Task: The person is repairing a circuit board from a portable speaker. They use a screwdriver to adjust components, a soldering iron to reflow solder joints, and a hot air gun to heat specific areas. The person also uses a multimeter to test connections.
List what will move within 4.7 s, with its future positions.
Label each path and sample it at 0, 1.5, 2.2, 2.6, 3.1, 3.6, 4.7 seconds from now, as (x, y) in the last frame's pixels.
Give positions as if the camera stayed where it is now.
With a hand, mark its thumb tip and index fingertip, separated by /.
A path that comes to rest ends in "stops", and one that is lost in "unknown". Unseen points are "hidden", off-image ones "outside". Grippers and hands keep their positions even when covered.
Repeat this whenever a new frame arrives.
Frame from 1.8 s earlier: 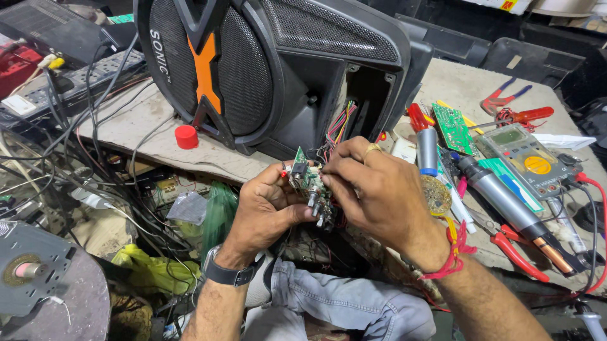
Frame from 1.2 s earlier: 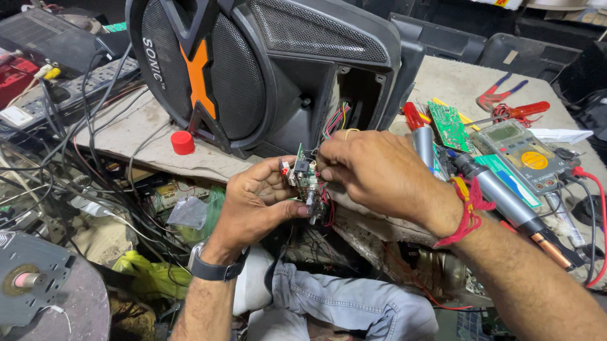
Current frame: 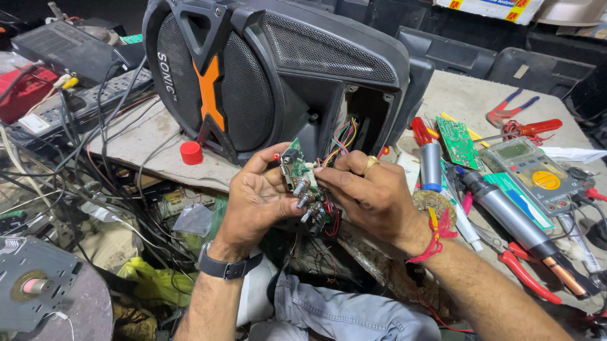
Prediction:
white plug with colored wires: (314, 170) (324, 170) (340, 164) (319, 181) (317, 182) (318, 180) (330, 173)
right hand: (328, 186)/(319, 169) (337, 198)/(328, 176) (351, 170)/(349, 155) (328, 186)/(331, 179) (323, 186)/(328, 179) (329, 185)/(328, 179) (339, 175)/(343, 167)

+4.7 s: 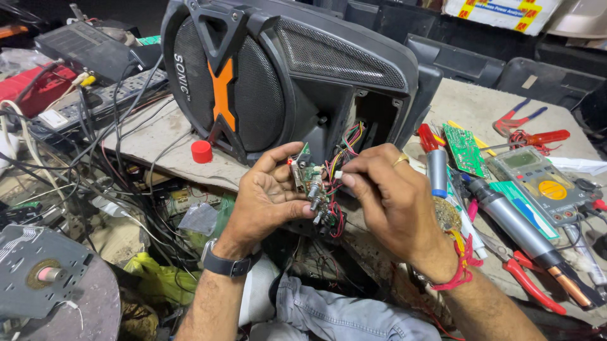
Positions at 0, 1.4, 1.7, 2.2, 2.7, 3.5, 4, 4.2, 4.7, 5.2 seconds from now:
white plug with colored wires: (339, 174) (333, 180) (335, 177) (349, 169) (343, 175) (339, 184) (334, 179) (339, 178) (328, 182) (328, 186)
left hand: (312, 209)/(301, 144) (321, 209)/(301, 145) (323, 209)/(302, 147) (322, 212)/(299, 143) (321, 212)/(299, 141) (325, 209)/(299, 146) (324, 207)/(295, 143) (322, 210)/(293, 141) (321, 213)/(293, 141) (322, 216)/(296, 143)
right hand: (347, 177)/(352, 168) (346, 179)/(346, 183) (346, 178)/(349, 179) (359, 169)/(356, 175) (352, 174)/(349, 173) (348, 184)/(343, 188) (344, 184)/(340, 184) (348, 179)/(348, 176) (336, 184)/(339, 176) (337, 189)/(339, 182)

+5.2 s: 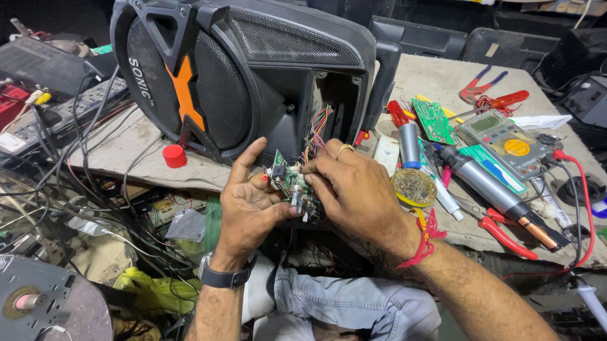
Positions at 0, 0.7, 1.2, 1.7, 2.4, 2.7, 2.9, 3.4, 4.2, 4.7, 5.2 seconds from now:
green speaker circuit board with knobs: (289, 184) (299, 188) (303, 186) (327, 185) (352, 180) (351, 180) (350, 180) (339, 180) (354, 185) (353, 186) (338, 187)
left hand: (298, 208)/(264, 138) (305, 209)/(295, 170) (307, 205)/(290, 159) (333, 209)/(305, 157) (351, 212)/(317, 157) (352, 211)/(316, 161) (352, 213)/(314, 157) (350, 213)/(296, 150) (354, 217)/(318, 161) (354, 217)/(317, 162) (353, 214)/(300, 162)
right hand: (309, 179)/(310, 172) (313, 181)/(320, 172) (351, 186)/(357, 169) (349, 221)/(357, 212) (372, 203)/(374, 211) (366, 208)/(374, 205) (364, 209)/(374, 203) (367, 215)/(382, 194) (386, 183)/(392, 186) (378, 191)/(383, 192) (363, 194)/(367, 188)

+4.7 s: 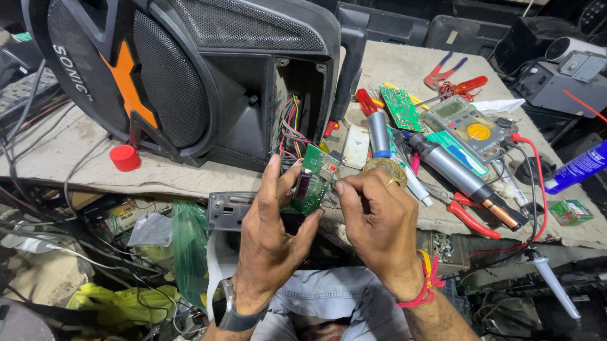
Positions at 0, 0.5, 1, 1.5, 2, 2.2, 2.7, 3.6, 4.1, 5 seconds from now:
green speaker circuit board with knobs: (314, 181) (299, 182) (302, 182) (301, 179) (302, 178) (306, 179) (312, 182) (314, 184) (298, 184) (310, 188)
gray wireless microphone: (459, 174) (459, 174) (459, 174) (459, 174) (459, 174) (459, 174) (459, 174) (459, 174) (445, 157) (423, 241)
left hand: (318, 212)/(273, 157) (316, 209)/(256, 158) (312, 213)/(258, 159) (292, 220)/(249, 136) (292, 217)/(252, 134) (294, 216)/(253, 134) (301, 219)/(265, 138) (303, 220)/(268, 143) (289, 217)/(258, 147) (288, 219)/(266, 185)
right hand: (340, 184)/(346, 185) (325, 189)/(329, 182) (328, 186)/(337, 179) (334, 181)/(339, 184) (337, 177)/(338, 191) (334, 190)/(337, 203) (329, 200)/(332, 196) (333, 198)/(331, 210) (422, 158)/(440, 147) (451, 237)/(409, 228)

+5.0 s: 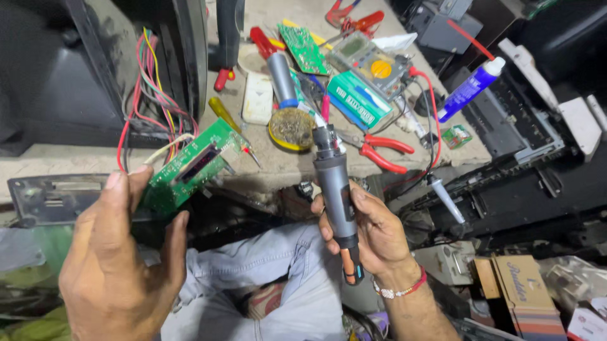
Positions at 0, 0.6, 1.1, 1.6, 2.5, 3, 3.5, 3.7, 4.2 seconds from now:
green speaker circuit board with knobs: (193, 169) (167, 189) stops
gray wireless microphone: (337, 201) (307, 263) (304, 283) (300, 289) (287, 303) (281, 292) (282, 284) (270, 306) (263, 310)
left hand: (174, 212)/(113, 179) (160, 308)/(123, 305) (189, 297)/(176, 270) (175, 303)/(159, 278) (178, 305)/(162, 280) (183, 297)/(172, 286) (227, 306)/(207, 269) (235, 328)/(144, 281) (273, 339)/(197, 284)
right hand: (362, 190)/(322, 187) (318, 278)/(295, 244) (315, 301)/(291, 253) (313, 293)/(287, 257) (304, 294)/(277, 271) (301, 281)/(277, 253) (297, 274)/(277, 249) (269, 316)/(263, 265) (263, 330)/(256, 285)

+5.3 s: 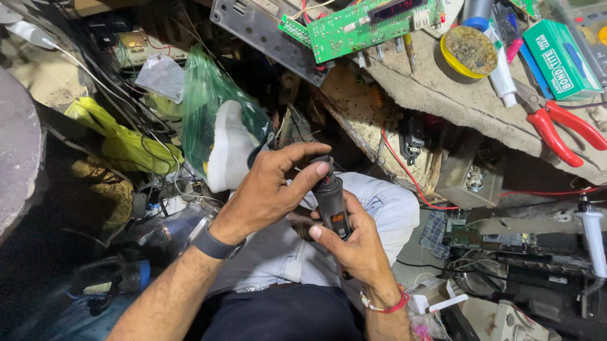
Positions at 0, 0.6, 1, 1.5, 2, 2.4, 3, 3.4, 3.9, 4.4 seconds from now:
gray wireless microphone: (332, 210) (330, 209) (329, 208) (328, 211) (324, 205) (326, 197) (322, 197) (331, 190) (325, 195) (327, 204)
left hand: (325, 169)/(328, 149) (312, 168)/(321, 142) (310, 172)/(320, 145) (314, 168)/(317, 144) (305, 147)/(309, 134) (299, 153)/(304, 147) (301, 159)/(297, 138) (304, 163)/(300, 137) (299, 166)/(297, 138) (277, 164)/(276, 145)
right hand: (314, 231)/(322, 193) (311, 228)/(318, 199) (310, 228)/(316, 200) (313, 228)/(317, 196) (342, 214)/(316, 186) (343, 199)/(314, 178) (341, 199)/(316, 176) (352, 190)/(320, 172) (346, 194)/(315, 179) (339, 212)/(320, 178)

